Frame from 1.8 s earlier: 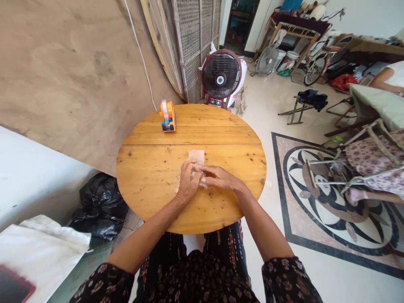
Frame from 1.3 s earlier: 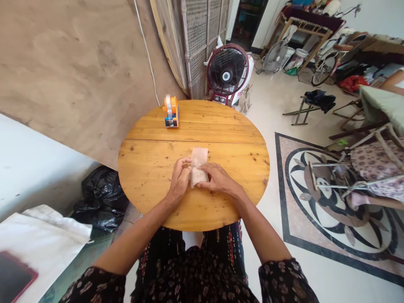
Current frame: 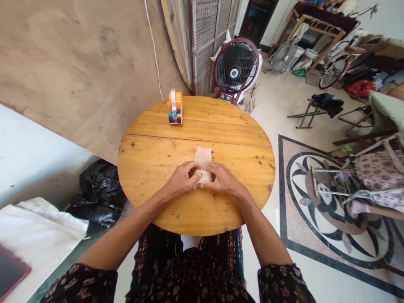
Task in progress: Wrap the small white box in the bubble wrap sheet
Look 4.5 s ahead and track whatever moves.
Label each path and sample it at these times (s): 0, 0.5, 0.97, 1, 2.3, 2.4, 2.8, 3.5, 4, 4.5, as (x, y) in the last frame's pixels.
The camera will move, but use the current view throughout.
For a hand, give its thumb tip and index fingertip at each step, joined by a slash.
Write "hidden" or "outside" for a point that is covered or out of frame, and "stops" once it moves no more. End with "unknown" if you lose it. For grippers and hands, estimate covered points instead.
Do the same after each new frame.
small white box: (203, 176) (202, 175) (202, 170) (202, 170) (201, 172) (202, 172) (204, 171) (205, 166) stops
left hand: (199, 174)/(202, 170) (201, 163)/(196, 171) (200, 174)/(203, 165) (199, 174)/(204, 165) (200, 176)/(205, 168) (200, 176)/(205, 168) (200, 175)/(203, 167) (201, 161)/(202, 165) (201, 161)/(199, 155) (203, 165)/(204, 161)
right hand: (200, 186)/(200, 174) (201, 175)/(204, 171) (202, 169)/(206, 171) (202, 169)/(206, 170) (207, 168)/(203, 169) (203, 177)/(202, 167) (200, 180)/(200, 169) (202, 166)/(203, 165) (204, 163)/(205, 161) (211, 156)/(207, 152)

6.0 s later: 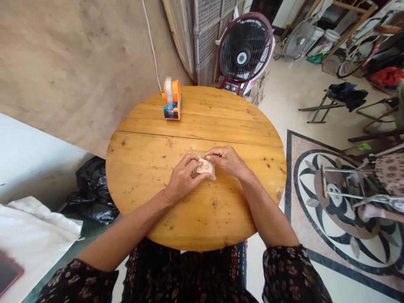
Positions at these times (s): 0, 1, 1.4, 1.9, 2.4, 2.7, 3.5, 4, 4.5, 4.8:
small white box: (205, 167) (205, 166) (205, 167) (202, 167) (203, 168) (197, 169) (192, 169) stops
translucent bubble wrap sheet: (205, 167) (206, 167) (205, 168) (202, 168) (203, 169) (197, 170) (193, 170) stops
left hand: (208, 174)/(203, 166) (204, 174)/(200, 164) (201, 179)/(201, 150) (202, 175)/(200, 149) (199, 180)/(198, 149) (195, 179)/(196, 149) (187, 178)/(187, 168) (183, 178)/(186, 161) (184, 178)/(189, 167) (180, 170)/(179, 166)
right hand: (207, 157)/(205, 162) (223, 167)/(218, 151) (213, 183)/(210, 152) (208, 175)/(202, 156) (210, 180)/(205, 150) (205, 178)/(199, 154) (199, 179)/(197, 166) (201, 181)/(201, 165) (200, 179)/(201, 170) (209, 177)/(203, 163)

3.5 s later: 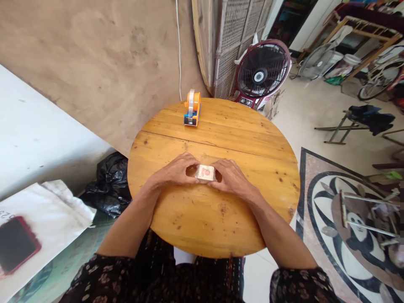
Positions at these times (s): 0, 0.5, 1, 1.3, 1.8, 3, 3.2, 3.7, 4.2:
left hand: (201, 180)/(201, 171) (196, 180)/(200, 165) (198, 180)/(203, 171) (195, 172)/(194, 168) (197, 178)/(199, 175) (200, 185)/(207, 172) (192, 186)/(203, 175) (195, 167)/(204, 159) (194, 177)/(198, 165)
right hand: (210, 183)/(210, 171) (213, 186)/(214, 170) (212, 183)/(213, 175) (221, 183)/(216, 168) (221, 181)/(214, 176) (217, 190)/(210, 169) (224, 177)/(217, 169) (222, 165)/(215, 156) (230, 176)/(222, 161)

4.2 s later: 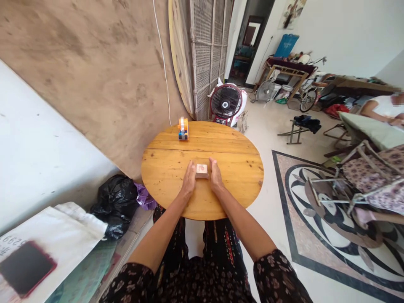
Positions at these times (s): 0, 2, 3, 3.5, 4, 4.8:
right hand: (215, 162)/(210, 157) (221, 158)/(219, 156) (213, 158)/(212, 157) (213, 157)/(211, 157) (212, 157)/(211, 156) (204, 164)/(205, 159)

